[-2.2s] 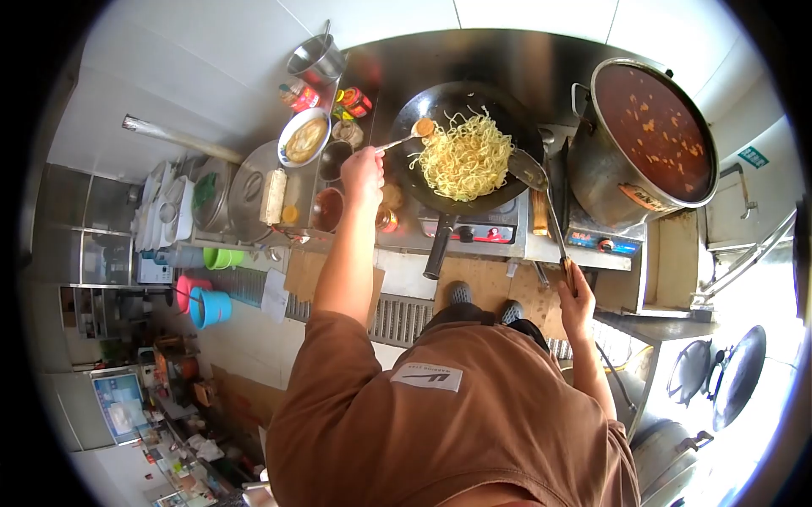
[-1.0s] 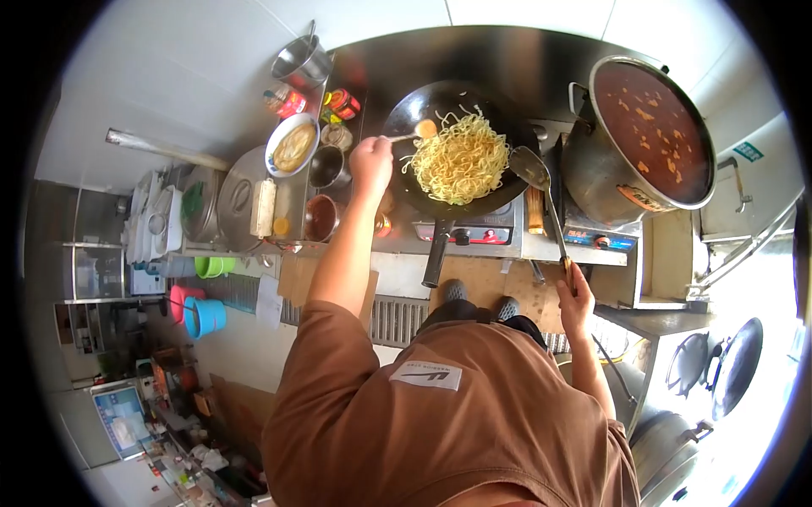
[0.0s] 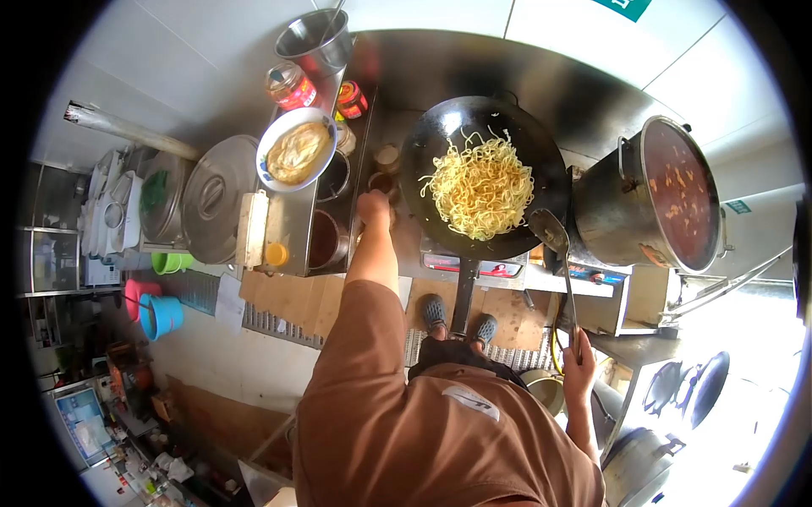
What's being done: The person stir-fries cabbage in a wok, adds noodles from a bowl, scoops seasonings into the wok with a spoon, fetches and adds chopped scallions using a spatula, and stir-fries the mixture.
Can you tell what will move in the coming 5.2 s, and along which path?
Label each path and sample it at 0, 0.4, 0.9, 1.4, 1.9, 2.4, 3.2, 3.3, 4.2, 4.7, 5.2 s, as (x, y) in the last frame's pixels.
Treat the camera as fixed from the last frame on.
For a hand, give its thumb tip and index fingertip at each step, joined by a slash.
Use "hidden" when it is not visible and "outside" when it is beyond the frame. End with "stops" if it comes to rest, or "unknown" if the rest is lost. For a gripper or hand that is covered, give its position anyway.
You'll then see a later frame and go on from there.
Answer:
black wok: (483, 177) (483, 177) (483, 177) (483, 177) (483, 177) (483, 177) (483, 177) (483, 177) (483, 180) (493, 181) (500, 203)
metal spatula with wooden handle: (566, 275) (567, 262) (572, 269) (573, 265) (563, 269) (562, 263) (576, 261) (569, 259) (506, 224) (533, 203) (561, 224)
small metal seasoning spoon: (383, 189) (371, 200) (419, 194) (374, 237) (376, 223) (369, 230) (384, 216) (374, 223) hidden hidden hidden
pile of noodles with cabbage: (481, 188) (481, 188) (481, 188) (481, 188) (481, 188) (481, 188) (481, 188) (482, 188) (470, 174) (472, 179) (479, 204)
left hand: (373, 191)/(377, 197) (360, 209)/(367, 212) (384, 212)/(393, 216) (364, 245)/(366, 253) (369, 227)/(376, 232) (355, 246)/(359, 248) (367, 236)/(375, 238) (359, 235)/(368, 239) (454, 290)/(470, 305) (491, 313)/(483, 319) (491, 346)/(487, 354)
right hand: (567, 351)/(579, 331) (569, 339)/(580, 318) (575, 341)/(583, 319) (575, 337)/(584, 317) (566, 345)/(578, 324) (569, 337)/(579, 314) (600, 326)/(606, 307) (608, 318)/(608, 297) (527, 262)/(528, 248) (552, 250)/(550, 236) (594, 267)/(589, 258)

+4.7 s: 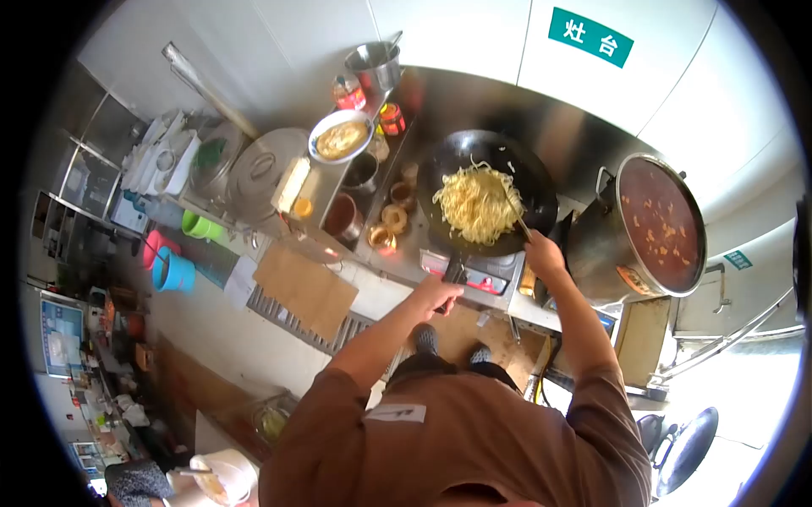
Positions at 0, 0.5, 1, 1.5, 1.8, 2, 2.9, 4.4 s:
black wok: (487, 194) (487, 207) (481, 218) (486, 208) (479, 218) (485, 205) (482, 197) (485, 193)
metal spatula with wooden handle: (514, 210) (531, 223) (513, 248) (511, 245) (508, 250) (516, 219) (517, 230) (534, 209)
pile of noodles with cabbage: (478, 204) (478, 222) (488, 216) (487, 207) (477, 218) (483, 221) (477, 218) (481, 200)
left hand: (461, 292)/(454, 297) (453, 313)/(449, 321) (439, 324)/(433, 331) (439, 316)/(433, 322) (431, 314)/(426, 322) (437, 312)/(431, 320) (442, 297)/(434, 302) (437, 290)/(436, 302)
right hand: (527, 253)/(526, 242) (560, 266)/(556, 258) (556, 278)/(551, 258) (537, 272)/(537, 262) (540, 265)/(541, 256) (542, 264)/(543, 258) (550, 263)/(546, 244) (545, 240)/(548, 231)

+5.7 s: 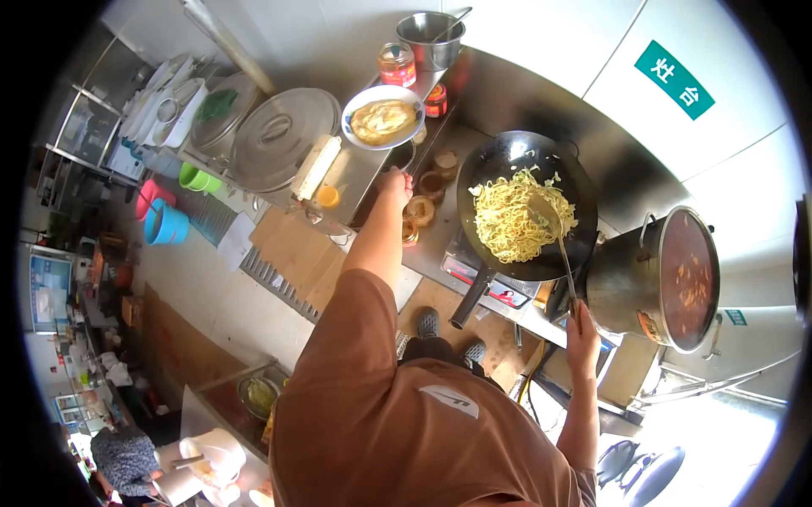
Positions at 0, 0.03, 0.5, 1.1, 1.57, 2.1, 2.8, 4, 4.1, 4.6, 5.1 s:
black wok: (527, 205) (527, 205) (527, 205) (527, 205) (527, 205) (527, 205) (527, 205) (535, 216) (524, 235) (529, 225) (536, 225)
metal spatula with wooden handle: (563, 255) (563, 255) (556, 255) (548, 257) (549, 272) (569, 254) (553, 272) (554, 259) (570, 282) (549, 276) (563, 266)
small metal sauce ladle: (407, 162) (408, 162) (399, 167) (390, 170) (456, 184) (518, 224) (400, 175) hidden hidden hidden hidden
pile of noodles with cabbage: (519, 217) (519, 217) (519, 217) (519, 217) (519, 217) (519, 217) (522, 214) (524, 208) (512, 227) (518, 218) (523, 233)
left hand: (395, 164)/(403, 174) (396, 165)/(404, 173) (390, 172)/(396, 176) (389, 177)/(393, 183) (446, 202)/(451, 215) (507, 252)/(499, 259) (401, 192)/(410, 206) (502, 328)/(497, 329) (499, 347)/(494, 349) (487, 345)/(478, 352) (482, 336)/(477, 338)
right hand: (573, 320)/(582, 302) (572, 322)/(582, 304) (563, 317)/(573, 299) (555, 309)/(552, 299) (558, 305)/(552, 317) (568, 286)/(561, 300) (590, 321)/(580, 301) (572, 284)/(573, 274) (586, 303)/(584, 293) (575, 306)/(573, 301) (580, 306)/(580, 296)

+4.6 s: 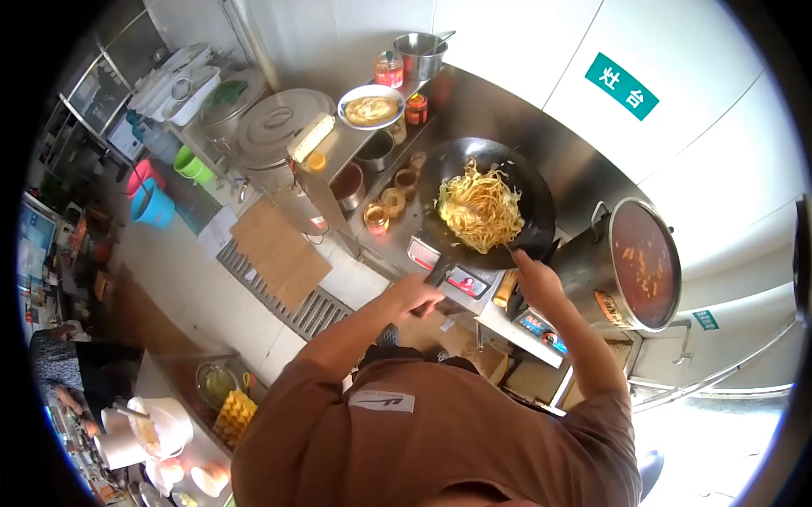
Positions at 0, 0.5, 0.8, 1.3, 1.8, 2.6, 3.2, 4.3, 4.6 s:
metal spatula with wooden handle: (502, 243) (515, 234) (510, 232) (526, 231) (509, 248) (548, 218) (519, 213) (536, 224) (520, 176)
pile of noodles with cabbage: (480, 208) (483, 221) (482, 209) (479, 223) (486, 207) (475, 211) (465, 200) (468, 173) (461, 187)
left hand: (442, 296)/(433, 302) (437, 289)/(433, 292) (439, 282)/(433, 286) (432, 287)/(427, 291) (421, 288)/(417, 290) (435, 273)/(429, 275) (440, 273)/(433, 278) (437, 272)/(427, 278) (431, 268)/(421, 273)
right hand: (528, 272)/(526, 269) (532, 270)/(533, 264) (527, 264)/(528, 261) (539, 261)/(539, 251) (538, 277)/(537, 271) (571, 230)/(575, 230) (537, 208)/(550, 207) (558, 223)/(569, 224) (553, 188)/(553, 183)

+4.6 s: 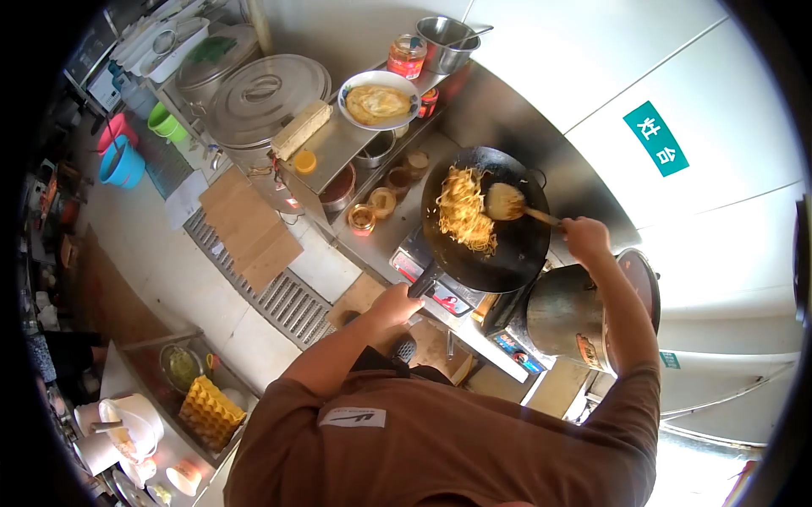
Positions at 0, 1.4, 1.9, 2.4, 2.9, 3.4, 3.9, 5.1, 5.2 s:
metal spatula with wooden handle: (533, 213) (504, 247) (504, 211) (497, 255) (520, 259) (531, 281) (534, 261) (144, 300) (133, 277)
pile of noodles with cabbage: (466, 209) (481, 205) (467, 198) (462, 222) (484, 228) (488, 234) (483, 244) hidden hidden
left hand: (423, 300)/(411, 303) (423, 301)/(413, 299) (420, 301)/(416, 306) (382, 302)/(381, 296) (279, 388)/(269, 387) (326, 386)/(319, 380) (301, 432)/(299, 432) (254, 460)/(263, 462) (253, 456)/(261, 458)
right hand: (565, 235)/(566, 229) (522, 263)/(530, 273) (520, 251)/(522, 251) (520, 289)/(521, 279) (525, 286)/(526, 274) (540, 316)/(542, 304) (532, 309)/(541, 293) (146, 311)/(153, 309) (133, 285)/(138, 285)

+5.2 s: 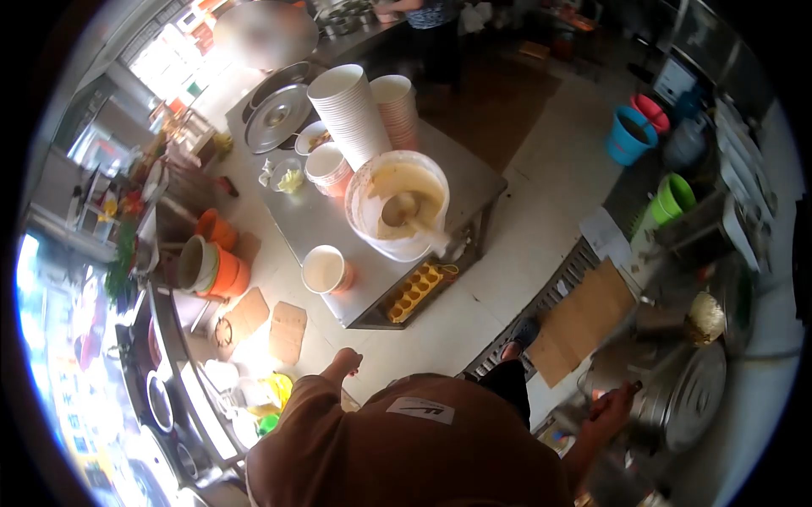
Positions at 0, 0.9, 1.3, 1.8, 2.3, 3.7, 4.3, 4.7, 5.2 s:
metal spatula with wooden handle: (634, 387) (576, 80) (514, 47) (395, 10) outside outside (355, 4) (411, 28) (549, 104)
scoop of chopped scallions: hidden hidden hidden hidden hidden outside (336, 3) (384, 37) (570, 133)
left hand: (360, 357)/(358, 367) (531, 124)/(527, 131) (495, 126)/(492, 135) (438, 100)/(437, 107) (406, 94)/(409, 100) (411, 115)/(413, 122) (475, 153)/(478, 157) (530, 130)/(534, 133) (603, 178)/(604, 179)
right hand: (628, 386)/(622, 384) (596, 104)/(593, 106) (537, 58)/(535, 61) (412, 14)/(409, 16) (344, 4)/(344, 4) (340, 1)/(340, 2) (366, 1)/(364, 3) (429, 17)/(423, 25) (535, 69)/(534, 83)

